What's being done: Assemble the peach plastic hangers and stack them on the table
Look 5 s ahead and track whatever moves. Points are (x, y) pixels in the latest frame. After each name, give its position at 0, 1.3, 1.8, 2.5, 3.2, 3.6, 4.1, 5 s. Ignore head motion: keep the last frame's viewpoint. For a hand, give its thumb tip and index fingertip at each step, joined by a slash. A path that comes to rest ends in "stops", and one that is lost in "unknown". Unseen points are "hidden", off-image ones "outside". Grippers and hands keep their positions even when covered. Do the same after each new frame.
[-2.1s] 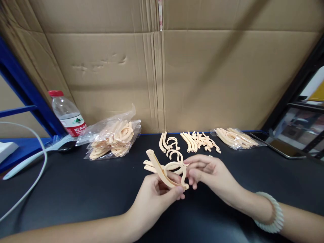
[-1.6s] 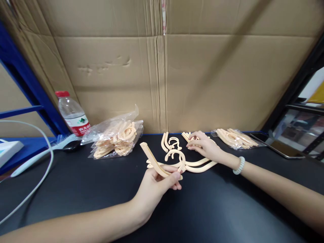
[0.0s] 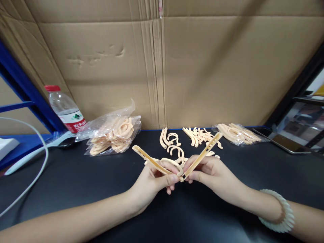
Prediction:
peach hanger arm with hook: (158, 166) (159, 169) (154, 160) (173, 175) (177, 170) (176, 166) (175, 167) (169, 171)
peach hanger arm: (202, 155) (192, 162) (196, 160) (203, 171) (191, 166) (188, 161) (189, 162) (195, 163)
assembled peach hanger: (182, 156) (182, 156) (182, 156) (182, 156) (183, 153) (181, 149) (180, 149) (180, 153)
assembled peach hanger: (184, 162) (184, 162) (184, 162) (184, 162) (184, 158) (182, 154) (182, 154) (182, 157)
left hand: (183, 178)/(180, 180) (185, 178)/(181, 179) (170, 156)/(159, 161) (173, 185)/(180, 172) (175, 185)/(184, 163) (172, 179)/(183, 159) (170, 175)/(182, 160) (163, 160)/(172, 157)
right hand: (187, 177)/(185, 174) (182, 186)/(184, 181) (202, 162)/(205, 159) (215, 166)/(210, 170) (190, 169)/(183, 153) (188, 164)/(182, 150) (188, 167)/(182, 151) (194, 156)/(186, 149)

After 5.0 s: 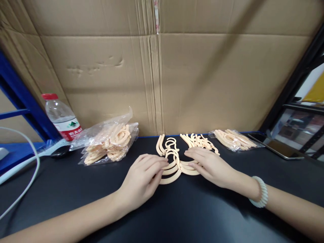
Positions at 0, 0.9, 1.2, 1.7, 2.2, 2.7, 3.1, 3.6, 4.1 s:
peach hanger arm with hook: (166, 181) (173, 177) stops
peach hanger arm: (157, 146) (156, 142) (154, 139) (159, 179) (158, 177) (156, 179) (157, 188) (154, 186) (158, 189)
peach hanger hook: (171, 144) (171, 145) (171, 146) (191, 150) (184, 153) (188, 166) (184, 166) stops
left hand: (160, 170)/(170, 165) (159, 144)/(158, 138) (157, 138)/(156, 135) (175, 179)/(165, 177) (180, 187)/(173, 181) (179, 187)/(173, 184) (178, 189)/(178, 190) (177, 187)/(176, 188) (178, 190)/(177, 192)
right hand: (191, 164)/(184, 156) (178, 148)/(177, 151) (177, 147)/(175, 150) (187, 150)/(184, 152) (190, 173)/(188, 157) (185, 181)/(184, 181) (184, 185)/(184, 185) (184, 182)/(185, 180) (183, 184)/(183, 184)

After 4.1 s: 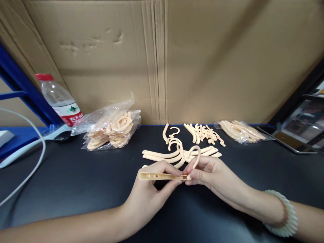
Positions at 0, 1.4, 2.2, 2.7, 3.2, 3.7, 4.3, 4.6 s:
peach hanger arm: (162, 177) (167, 162) (159, 156) (158, 156) (158, 157) (160, 160) stops
peach hanger hook: (195, 156) (190, 159) (180, 151) (177, 148) (178, 152) (178, 158) (180, 162) (180, 159)
peach hanger arm: (192, 132) (192, 132) (189, 128) (189, 135) (202, 138) (197, 150) (196, 151) (194, 156)
left hand: (182, 178)/(181, 180) (189, 179)/(190, 177) (183, 172)/(178, 173) (181, 170)/(177, 170) (183, 172)/(177, 173) (185, 178)/(182, 179) (187, 181)/(185, 181) (185, 178)/(182, 180)
right hand: (188, 173)/(188, 173) (189, 165)/(188, 172) (191, 133)/(190, 137) (200, 139)/(197, 138) (195, 159)/(193, 153) (188, 173)/(186, 167) (187, 177)/(186, 172) (184, 182)/(187, 177)

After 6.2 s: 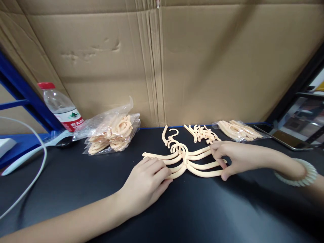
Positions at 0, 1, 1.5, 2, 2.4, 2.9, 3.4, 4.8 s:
peach hanger arm with hook: (170, 162) (170, 158) (163, 159) stops
peach hanger arm: (204, 167) (199, 157) stops
peach hanger arm: (173, 175) (169, 163) (162, 164) stops
peach hanger hook: (182, 151) (180, 144) stops
peach hanger arm: (206, 174) (201, 162) stops
peach hanger arm: (164, 135) (164, 135) (164, 135) (161, 132) (160, 134) (170, 161) (162, 159) (166, 178)
peach hanger hook: (174, 133) (174, 133) (174, 133) (173, 129) (188, 116) (200, 141) (197, 142) (197, 161)
left hand: (169, 176)/(168, 180) (162, 164)/(166, 164) (160, 142)/(162, 139) (165, 131)/(163, 128) (166, 131)/(165, 134) (174, 161)/(174, 161) (177, 170)/(168, 160) (182, 179)/(181, 179)
right hand: (220, 180)/(228, 170) (214, 157)/(215, 155) (198, 137)/(196, 139) (171, 131)/(174, 131) (188, 119)/(186, 119) (199, 149)/(194, 149) (194, 166)/(190, 138) (186, 180)/(189, 174)

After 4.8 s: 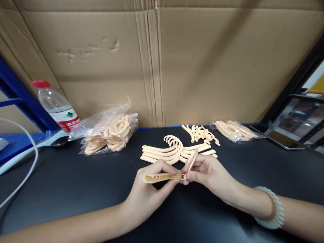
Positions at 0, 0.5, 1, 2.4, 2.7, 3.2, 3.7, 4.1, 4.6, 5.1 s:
peach hanger arm: (163, 178) (162, 166) (162, 163) (150, 158) (150, 157) (151, 159) stops
peach hanger hook: (193, 160) (195, 159) (185, 161) (171, 153) (171, 152) (172, 156) (170, 161) stops
peach hanger arm: (190, 132) (190, 132) (190, 132) (179, 134) (182, 139) (196, 144) (193, 149) (189, 153) stops
left hand: (179, 178)/(178, 178) (181, 176)/(179, 172) (185, 178)/(180, 177) (179, 167)/(173, 167) (179, 169)/(172, 168) (179, 170)/(174, 168) (179, 174)/(176, 173) (178, 172)/(174, 171) (178, 174)/(174, 173) (179, 176)/(174, 174)
right hand: (183, 179)/(186, 173) (183, 173)/(186, 173) (182, 169)/(183, 171) (193, 140)/(187, 136) (194, 141)/(190, 141) (181, 163)/(179, 158) (180, 170)/(180, 167) (176, 176)/(177, 172) (180, 171)/(178, 167) (180, 170)/(179, 166)

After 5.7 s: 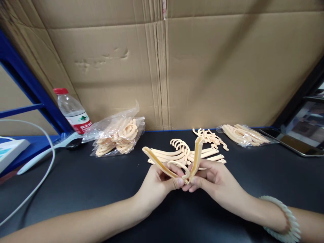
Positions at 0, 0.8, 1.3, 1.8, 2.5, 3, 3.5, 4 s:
peach hanger arm with hook: hidden hidden (170, 162) (170, 162) (158, 158) (155, 155) (156, 152) (157, 148)
peach hanger arm: (212, 159) (212, 159) (212, 159) (212, 159) (198, 160) (196, 154) (193, 146) (193, 146)
peach hanger arm: hidden hidden (170, 167) (170, 167) (153, 162) (152, 158) (153, 154) (155, 151)
peach hanger hook: (184, 148) (184, 148) (184, 148) (184, 148) (184, 145) (183, 141) (182, 135) (183, 136)
peach hanger arm: (220, 162) (220, 162) (220, 162) (220, 162) (199, 164) (195, 158) (192, 149) (193, 150)
peach hanger arm: (161, 167) (160, 164) (169, 174) (179, 172) (180, 167) (177, 163) (177, 158) (177, 154)
peach hanger hook: (181, 167) (182, 159) (194, 163) (194, 154) (190, 152) (188, 147) (186, 139) (187, 140)
peach hanger arm: (197, 160) (198, 157) (210, 174) (206, 175) (199, 172) (196, 163) (192, 152) (194, 154)
assembled peach hanger: (186, 151) (186, 151) (186, 151) (186, 151) (186, 151) (184, 146) (183, 139) (183, 140)
assembled peach hanger: (186, 155) (186, 155) (186, 155) (186, 155) (185, 153) (184, 150) (183, 143) (184, 143)
left hand: (191, 181)/(185, 179) (188, 174)/(181, 176) (163, 150)/(155, 152) (183, 193)/(188, 177) (188, 197)/(183, 162) (185, 177)/(179, 152) unknown
right hand: (186, 178)/(187, 178) (184, 176)/(188, 170) (215, 170)/(216, 170) (214, 174)/(213, 175) (194, 171)/(193, 150) (191, 165)/(192, 145) (189, 154)/(189, 139) (190, 159)/(190, 140)

